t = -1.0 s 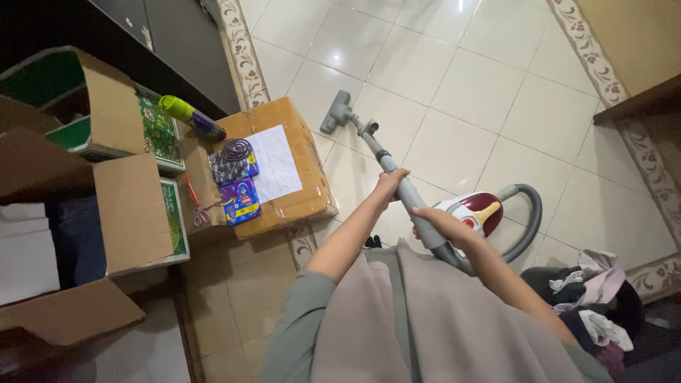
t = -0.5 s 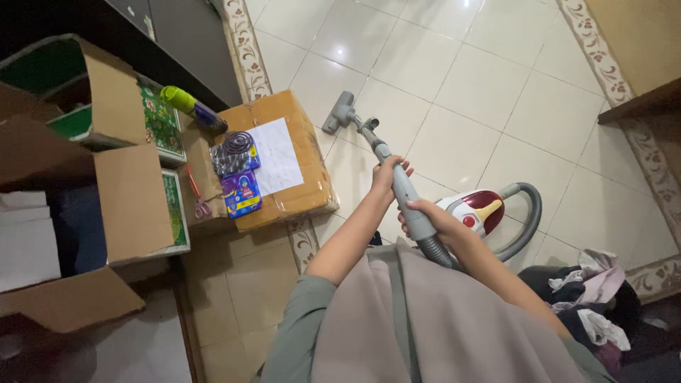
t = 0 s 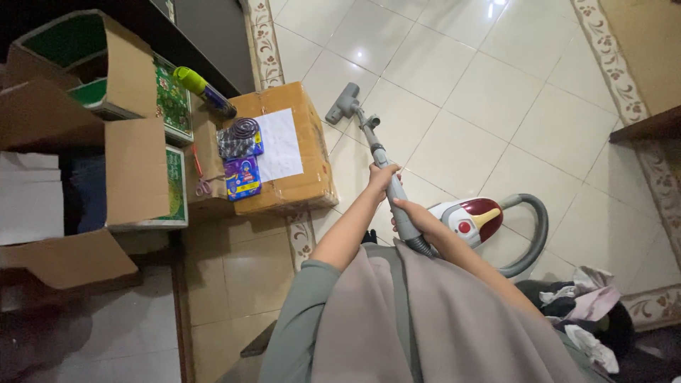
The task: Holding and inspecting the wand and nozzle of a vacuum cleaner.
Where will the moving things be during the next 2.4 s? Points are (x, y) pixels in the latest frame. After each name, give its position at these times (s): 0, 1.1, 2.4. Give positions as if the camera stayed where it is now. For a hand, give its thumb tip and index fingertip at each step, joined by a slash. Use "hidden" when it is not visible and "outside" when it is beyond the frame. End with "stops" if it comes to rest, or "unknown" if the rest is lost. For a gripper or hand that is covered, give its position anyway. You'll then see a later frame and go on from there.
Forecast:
gray vacuum wand with floor nozzle: (381, 160) (457, 204) (442, 195)
left hand: (399, 165)/(384, 161) (476, 202)/(463, 200) (461, 200)/(459, 202)
right hand: (395, 199)/(391, 212) (501, 259)/(477, 255) (478, 253)/(462, 255)

